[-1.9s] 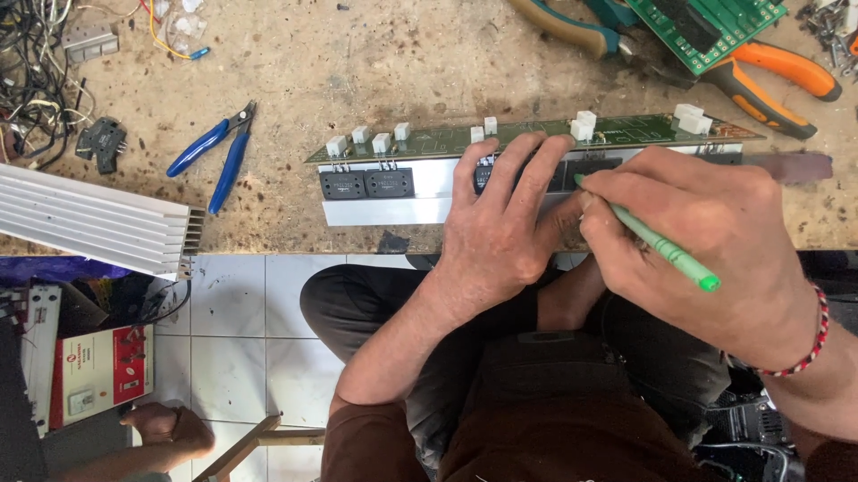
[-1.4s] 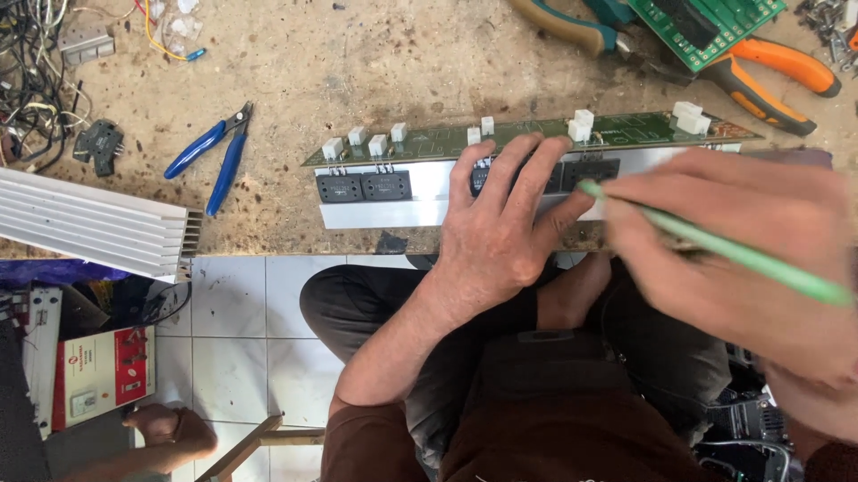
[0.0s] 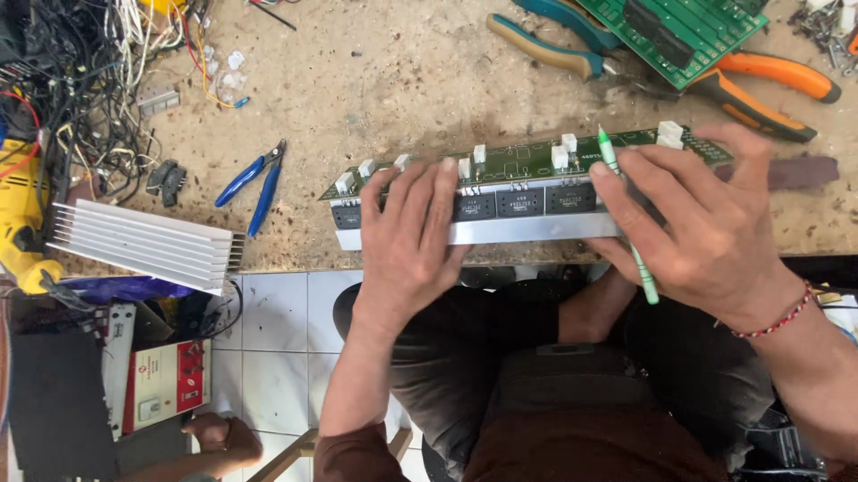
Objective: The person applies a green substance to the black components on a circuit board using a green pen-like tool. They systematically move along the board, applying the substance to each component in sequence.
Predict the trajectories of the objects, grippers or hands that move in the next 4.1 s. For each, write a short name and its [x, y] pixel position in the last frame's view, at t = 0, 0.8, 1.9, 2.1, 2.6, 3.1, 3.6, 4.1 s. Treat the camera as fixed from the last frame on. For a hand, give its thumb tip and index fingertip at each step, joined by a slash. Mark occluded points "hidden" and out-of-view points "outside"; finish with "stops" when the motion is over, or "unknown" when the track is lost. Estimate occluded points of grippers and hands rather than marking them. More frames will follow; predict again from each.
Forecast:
green pen: [627, 214] [775, 262] [824, 245] outside outside [779, 284] [777, 293] [772, 295]
long green circuit board with aluminium bar: [526, 191] [640, 223] [685, 208] [688, 204] [685, 201] [676, 201] stops
left hand: [472, 224]/[455, 166] [560, 253]/[572, 199] [642, 231]/[686, 226] [627, 229]/[678, 226] [657, 232]/[677, 222] [651, 249]/[671, 227] [650, 237]/[671, 228] [660, 236]/[677, 221]
right hand: [575, 223]/[601, 174] [701, 270]/[744, 205] [728, 269]/[791, 195] [795, 290]/[849, 212] [757, 245]/[740, 238] [693, 237]/[718, 236] [708, 249]/[720, 240] [710, 245]/[726, 236]

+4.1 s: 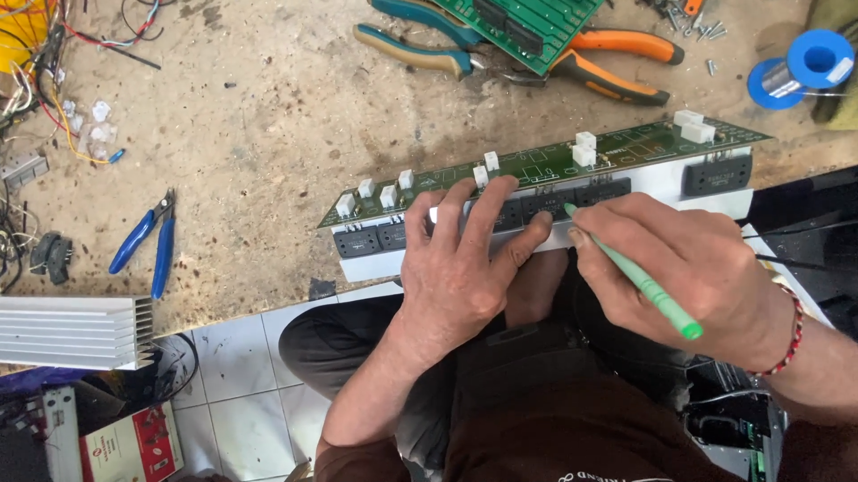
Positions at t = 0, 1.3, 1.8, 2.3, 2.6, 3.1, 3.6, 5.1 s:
green pen: [631, 269] [628, 258] [635, 255] [674, 243] [727, 232] [665, 250] [636, 244] [588, 259]
left hand: [535, 228]/[546, 212] [534, 234]/[542, 216] [536, 238]/[541, 219] [531, 234]/[542, 217] [527, 223]/[545, 216] [524, 224]/[537, 217] [527, 250]/[522, 225] [522, 246]/[525, 222]
right hand: [575, 230]/[585, 221] [574, 229]/[579, 214] [575, 228]/[580, 217] [594, 223]/[594, 207] [664, 218]/[665, 196] [565, 228]/[570, 212] [552, 230]/[555, 218] [539, 236]/[540, 221]

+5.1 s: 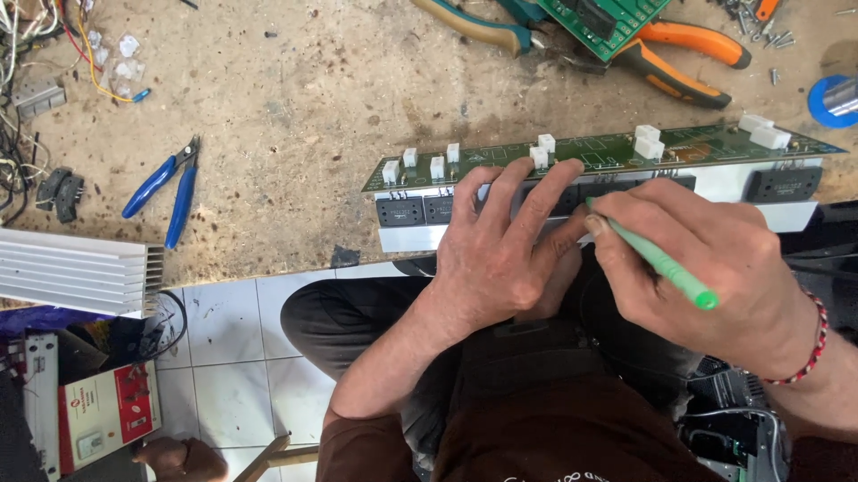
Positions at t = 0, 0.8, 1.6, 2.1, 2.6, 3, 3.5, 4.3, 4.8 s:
green pen: [650, 250] [749, 212] [645, 273] [633, 268] [638, 264] [650, 261] [653, 262] [759, 230] [769, 257]
left hand: [576, 231]/[584, 206] [567, 222]/[582, 207] [581, 234]/[581, 211] [582, 234]/[579, 210] [582, 236]/[579, 210] [586, 231]/[577, 212] [587, 226]/[579, 213] [583, 229]/[577, 214] [578, 211]/[578, 216]
right hand: [598, 222]/[603, 205] [658, 205]/[655, 181] [596, 239]/[609, 213] [591, 244]/[601, 212] [593, 234]/[603, 218] [599, 228]/[606, 211] [602, 228]/[609, 208] [682, 221]/[682, 247] [679, 220]/[680, 200]

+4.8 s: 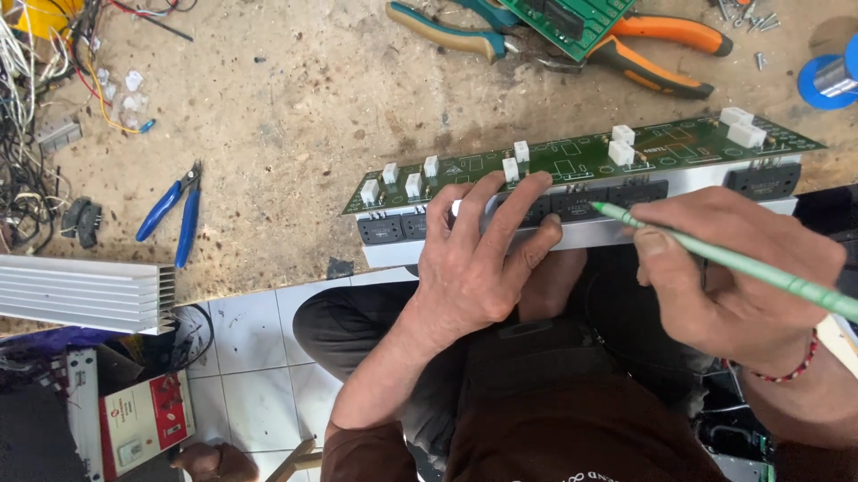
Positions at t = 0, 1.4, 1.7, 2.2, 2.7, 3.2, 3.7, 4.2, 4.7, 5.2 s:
green pen: [727, 258] [617, 276] [621, 269] [619, 270] [737, 226] [732, 238] [726, 233] [654, 246] [617, 253] [590, 266]
long green circuit board with aluminium bar: [576, 189] [567, 189] [568, 189] [568, 191] [570, 190] [577, 187] [577, 186] [568, 190] [555, 193] [553, 189]
left hand: [545, 219]/[547, 223] [553, 241]/[552, 218] [555, 241]/[552, 218] [555, 237]/[554, 214] [549, 233]/[545, 226] [543, 220]/[547, 217] [516, 229]/[514, 228] [516, 231]/[530, 195] [505, 236]/[505, 238] [502, 235]/[505, 236]
right hand: [639, 225]/[639, 205] [562, 231]/[567, 215] [564, 232]/[568, 215] [563, 230]/[566, 210] [666, 208]/[653, 186] [654, 198]/[644, 173] [645, 196]/[637, 168] [559, 225]/[565, 204] [545, 228]/[552, 210] [539, 232]/[542, 214]

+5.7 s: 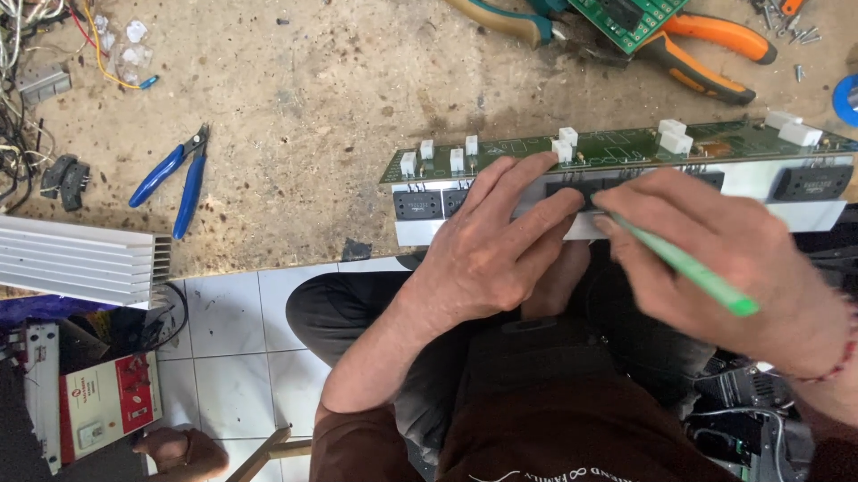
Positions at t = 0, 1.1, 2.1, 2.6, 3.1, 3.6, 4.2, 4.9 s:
green pen: [673, 256] [643, 276] [652, 254] [646, 257] [636, 250] [776, 231] [745, 256] [740, 241]
long green circuit board with aluminium bar: [621, 178] [617, 178] [627, 173] [630, 172] [631, 172] [632, 175] [637, 174] [641, 173]
right hand: [600, 225]/[602, 201] [602, 226]/[612, 213] [600, 219]/[612, 203] [599, 220]/[612, 199] [598, 216]/[612, 198] [692, 203]/[716, 187] [644, 231]/[662, 209] [643, 204]/[658, 199]

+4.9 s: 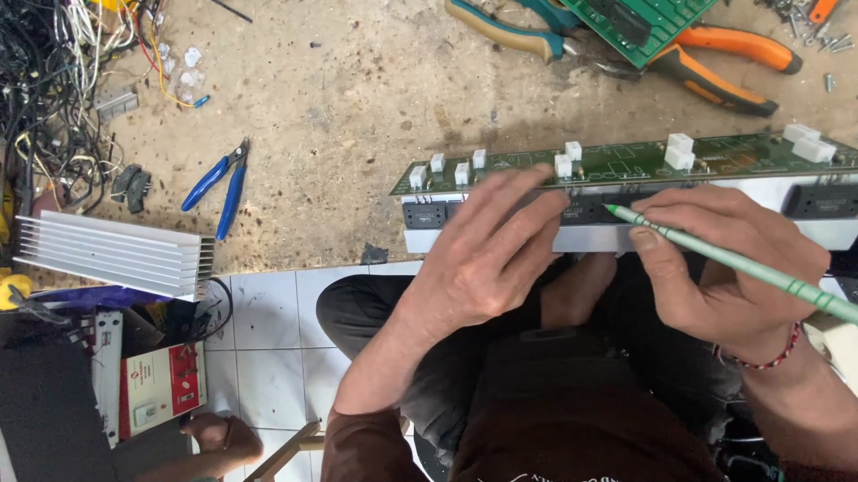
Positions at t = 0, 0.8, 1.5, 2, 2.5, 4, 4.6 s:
green pen: [731, 258] [688, 246] [686, 237] [676, 223] [654, 228] [631, 238] [584, 261]
long green circuit board with aluminium bar: [630, 190] [621, 193] [613, 195] [606, 187] [602, 190] [599, 196] [611, 196]
left hand: [558, 229]/[551, 225] [540, 228]/[542, 219] [562, 233]/[563, 215] [545, 233]/[560, 212] [549, 225]/[559, 216] [563, 243]/[567, 217] [546, 230]/[545, 208]
right hand: [635, 219]/[651, 214] [590, 221]/[600, 205] [583, 219]/[597, 198] [581, 217]/[588, 193] [570, 228]/[575, 200] [572, 213]/[571, 204] [557, 230]/[553, 215]

